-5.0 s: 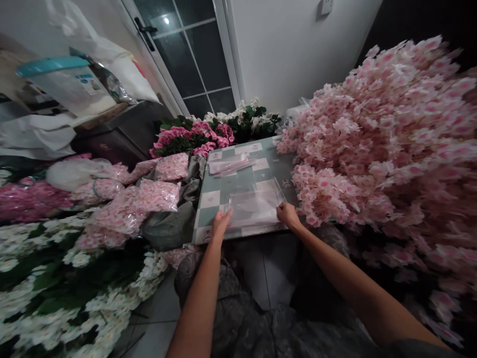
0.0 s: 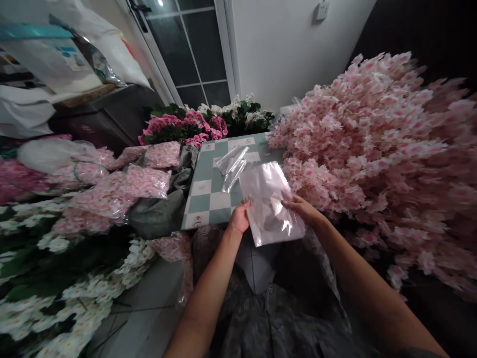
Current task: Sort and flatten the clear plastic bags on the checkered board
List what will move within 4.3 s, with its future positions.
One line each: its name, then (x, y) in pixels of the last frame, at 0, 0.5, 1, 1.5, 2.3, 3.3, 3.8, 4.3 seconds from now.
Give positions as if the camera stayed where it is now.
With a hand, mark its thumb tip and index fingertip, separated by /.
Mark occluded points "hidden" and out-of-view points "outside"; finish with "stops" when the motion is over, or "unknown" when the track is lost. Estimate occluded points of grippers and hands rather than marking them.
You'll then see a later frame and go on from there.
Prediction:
clear plastic bags with pink seal strip: (271, 203) (267, 211) (253, 200) (252, 200) stops
left hand: (252, 201)/(250, 202) (269, 210)/(263, 199) (252, 207)/(256, 206) unknown
right hand: (282, 204)/(278, 200) (267, 206)/(263, 202) (251, 220)/(250, 205) (254, 215)/(251, 203) (257, 211)/(252, 210) (267, 206)/(265, 207) (276, 199)/(277, 199) (277, 201)/(278, 200)

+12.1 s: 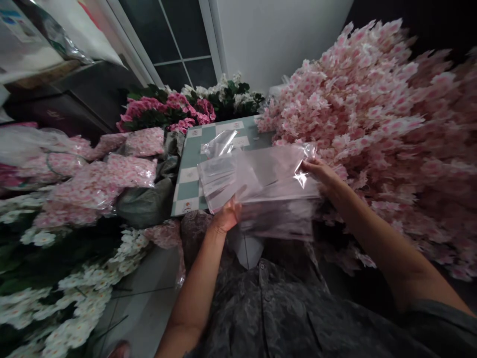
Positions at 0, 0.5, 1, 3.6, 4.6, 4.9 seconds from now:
stack of long clear plastic bags: (274, 174) (265, 175) (268, 184) (234, 189) (229, 186) (229, 186)
left hand: (243, 205)/(249, 189) (247, 197)/(250, 196) (255, 205)/(255, 204) (219, 196)/(212, 189) (215, 193)/(207, 186) (202, 175)/(198, 172)
right hand: (299, 164)/(300, 168) (288, 155)/(292, 157) (283, 159)/(288, 161) (243, 161)/(245, 157) stops

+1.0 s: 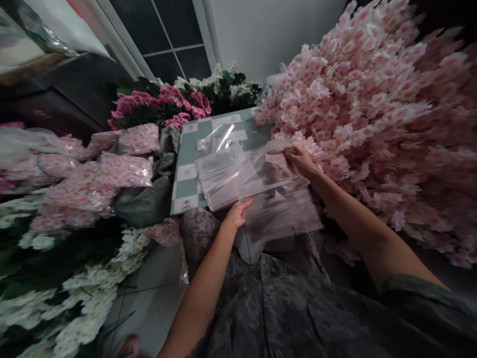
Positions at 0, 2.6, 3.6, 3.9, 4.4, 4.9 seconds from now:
stack of long clear plastic bags: (267, 179) (232, 185) (228, 182) stops
left hand: (254, 201)/(254, 200) (217, 193)/(210, 186) (213, 190)/(205, 184) (199, 172)/(194, 169) (200, 176)/(189, 166) (198, 179)/(188, 170)
right hand: (282, 152)/(287, 155) (241, 156)/(242, 152) stops

